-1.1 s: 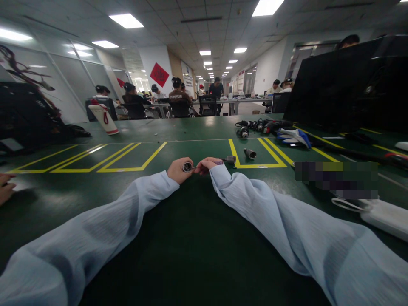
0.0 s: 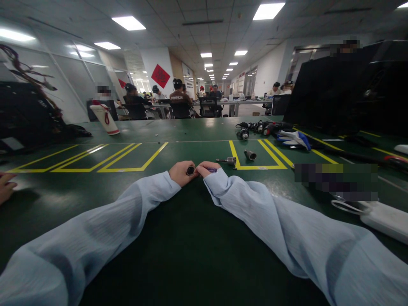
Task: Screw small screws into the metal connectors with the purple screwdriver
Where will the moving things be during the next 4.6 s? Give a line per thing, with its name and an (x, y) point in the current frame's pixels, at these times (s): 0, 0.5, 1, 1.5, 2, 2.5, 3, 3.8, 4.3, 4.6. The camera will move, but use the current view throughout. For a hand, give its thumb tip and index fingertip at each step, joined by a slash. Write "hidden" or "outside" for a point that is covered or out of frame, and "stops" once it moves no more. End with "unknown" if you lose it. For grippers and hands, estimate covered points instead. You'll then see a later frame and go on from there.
purple screwdriver: (210, 169) (209, 166) (207, 165) (208, 164) stops
right hand: (198, 167)/(195, 173) (196, 163)/(195, 172) (191, 164)/(194, 168) (191, 165)/(195, 169) (194, 160)/(197, 167) (195, 159)/(197, 167) (196, 156)/(197, 164) (195, 156)/(196, 165) stops

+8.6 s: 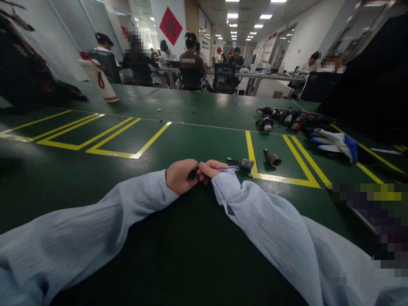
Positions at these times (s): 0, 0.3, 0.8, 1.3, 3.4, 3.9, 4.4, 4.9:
metal connector: (193, 175) (192, 174) (194, 176) (194, 175) hidden (180, 251) (174, 233) (179, 251)
purple screwdriver: (221, 170) (222, 167) (221, 170) (223, 168) (225, 166) (223, 168) (225, 179) (233, 205)
right hand: (199, 163)/(199, 173) (202, 161)/(201, 172) (199, 165)/(200, 174) (203, 162)/(203, 174) (211, 155)/(217, 171) (208, 156)/(204, 167) (204, 167)/(201, 179) (210, 189)/(205, 203)

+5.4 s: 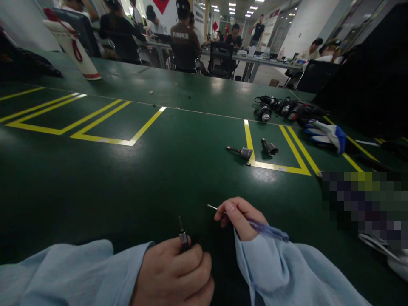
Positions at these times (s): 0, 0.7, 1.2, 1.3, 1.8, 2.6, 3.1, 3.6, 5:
metal connector: (185, 247) (192, 231) (192, 220) (192, 221) (196, 226) (196, 216) stops
purple screwdriver: (251, 224) (253, 256) (254, 284) (255, 283) (254, 279) (253, 276) (237, 271) (237, 272) outside
left hand: (205, 285)/(211, 280) (188, 232)/(207, 223) (188, 224)/(205, 214) (189, 224)/(206, 213) (192, 233)/(210, 221) (198, 229)/(208, 210) (201, 228)/(209, 215) (197, 223)/(206, 215) (199, 224)/(207, 214)
right hand: (224, 201)/(218, 213) outside (227, 264)/(218, 272) (228, 265)/(219, 273) (229, 257)/(221, 268) (227, 245)/(216, 248) (214, 237)/(206, 240) (213, 241)/(204, 244) (212, 285)/outside

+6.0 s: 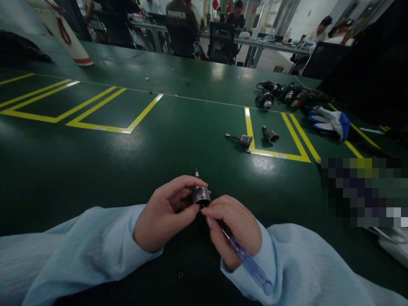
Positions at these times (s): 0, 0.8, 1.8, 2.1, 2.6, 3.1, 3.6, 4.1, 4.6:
metal connector: (201, 195) (200, 193) (196, 180) (197, 178) (197, 180) (204, 184) (204, 190) (202, 188) (197, 182)
purple screwdriver: (236, 247) (238, 245) (234, 291) (243, 274) (231, 292) (242, 234) (241, 239) (235, 234) (250, 243)
small dark screw: (180, 275) (180, 275) (180, 275) (180, 275) (187, 269) hidden hidden hidden hidden
left hand: (202, 207)/(206, 189) (196, 199)/(205, 193) (197, 188)/(200, 174) (197, 187)/(201, 169) (198, 188)/(203, 170) (203, 200)/(210, 175) (204, 203)/(209, 184) (201, 193)/(214, 182) (195, 184)/(207, 172)
right hand: (211, 220)/(202, 220) (211, 222)/(200, 223) (203, 266)/(202, 274) (205, 252)/(199, 264) (197, 277)/(196, 288) (220, 213)/(208, 210) (218, 213)/(205, 210) (214, 208)/(202, 208) (220, 214)/(209, 210)

